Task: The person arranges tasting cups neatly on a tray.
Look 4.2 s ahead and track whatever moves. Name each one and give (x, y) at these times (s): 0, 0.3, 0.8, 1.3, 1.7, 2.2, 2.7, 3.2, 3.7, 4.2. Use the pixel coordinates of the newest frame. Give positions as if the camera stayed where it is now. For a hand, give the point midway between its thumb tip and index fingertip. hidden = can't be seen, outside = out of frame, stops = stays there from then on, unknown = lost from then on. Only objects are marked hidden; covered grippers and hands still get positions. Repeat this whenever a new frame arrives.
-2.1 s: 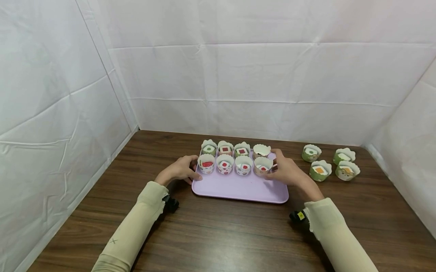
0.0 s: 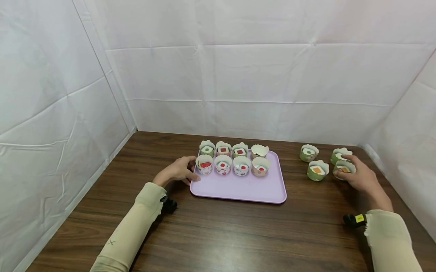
patterned paper cup with orange-topped sample: (344, 170) (344, 170) (344, 170) (346, 169) (347, 165) (344, 159) (324, 154) (294, 154) (259, 157) (217, 168)
right hand: (336, 160) (335, 160) (336, 161) (339, 161) (340, 158) (335, 151) (315, 149) (288, 150) (253, 154) (213, 167)

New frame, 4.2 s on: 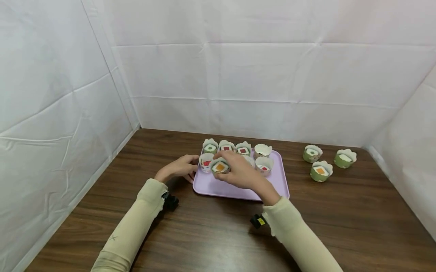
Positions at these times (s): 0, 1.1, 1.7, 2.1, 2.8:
patterned paper cup with orange-topped sample: (220, 167) (207, 179) stops
right hand: (216, 166) (204, 176) (203, 177) (205, 178) (238, 169)

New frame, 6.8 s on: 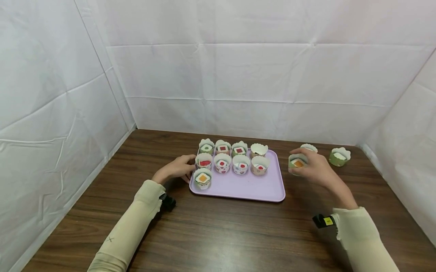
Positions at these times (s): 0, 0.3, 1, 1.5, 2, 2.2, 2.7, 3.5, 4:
green paper cup with orange-topped sample: (298, 164) (288, 165) (257, 170) (233, 172) (222, 180) stops
right hand: (289, 160) (279, 162) (250, 168) (228, 170) (217, 179) (217, 180) (220, 180) (225, 177) (248, 164)

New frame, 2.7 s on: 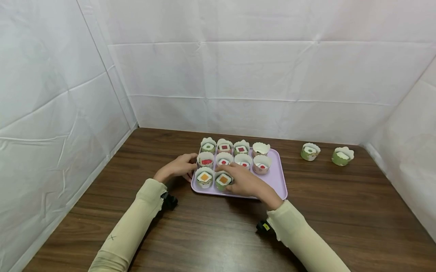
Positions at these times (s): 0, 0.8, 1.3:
right hand: (222, 179) (227, 176) (251, 163)

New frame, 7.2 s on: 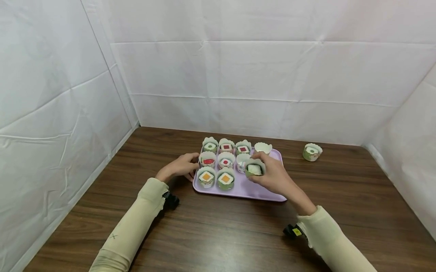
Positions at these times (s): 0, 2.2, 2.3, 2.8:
green paper cup with white sample: (255, 169) (247, 180) stops
right hand: (251, 167) (247, 176) (249, 176) (260, 172)

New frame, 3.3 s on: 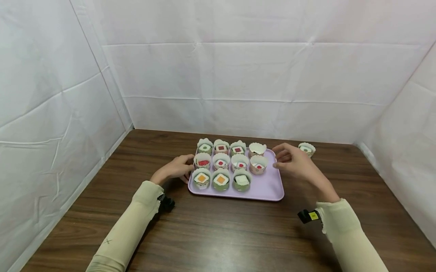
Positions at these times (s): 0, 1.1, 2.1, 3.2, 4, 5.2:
green paper cup with green-dotted sample: (307, 150) (307, 150) (305, 151) (304, 154) (290, 161) (270, 175)
right hand: (273, 157) (304, 145) (301, 144) (300, 150) (287, 158) (266, 173)

